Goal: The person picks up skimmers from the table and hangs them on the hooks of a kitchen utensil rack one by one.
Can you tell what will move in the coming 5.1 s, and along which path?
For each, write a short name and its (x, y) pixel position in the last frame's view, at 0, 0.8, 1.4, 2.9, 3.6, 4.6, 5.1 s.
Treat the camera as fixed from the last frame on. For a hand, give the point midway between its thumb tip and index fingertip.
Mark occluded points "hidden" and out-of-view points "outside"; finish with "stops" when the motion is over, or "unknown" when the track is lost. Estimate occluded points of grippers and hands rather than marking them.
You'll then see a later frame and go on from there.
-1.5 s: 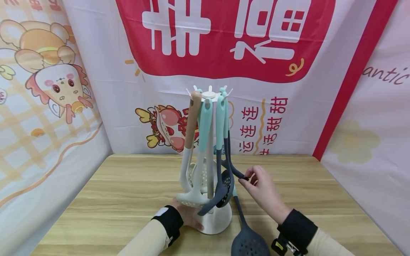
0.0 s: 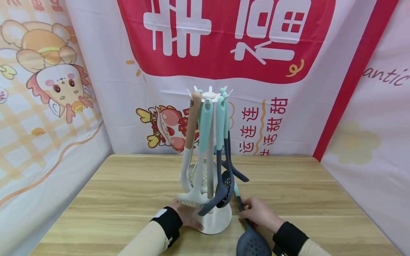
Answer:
dark skimmer with mint handle: (248, 225) (271, 210) (269, 199) (262, 146) (260, 143) (257, 142) (251, 144)
left hand: (200, 217) (207, 218) (211, 217) (206, 216) stops
right hand: (238, 210) (259, 188) (256, 176) (254, 140) (252, 136) (248, 136) (244, 139)

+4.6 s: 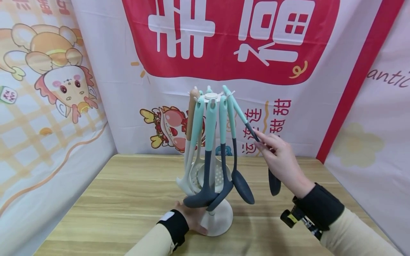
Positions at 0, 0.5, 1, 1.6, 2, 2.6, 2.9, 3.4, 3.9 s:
dark skimmer with mint handle: (259, 143) (254, 144) (245, 146) (243, 146) (243, 147) (241, 144) (240, 141) (246, 139) hidden
right hand: (251, 136) (246, 139) (240, 143) (237, 144) (237, 145) (236, 142) (236, 139) (240, 137) unknown

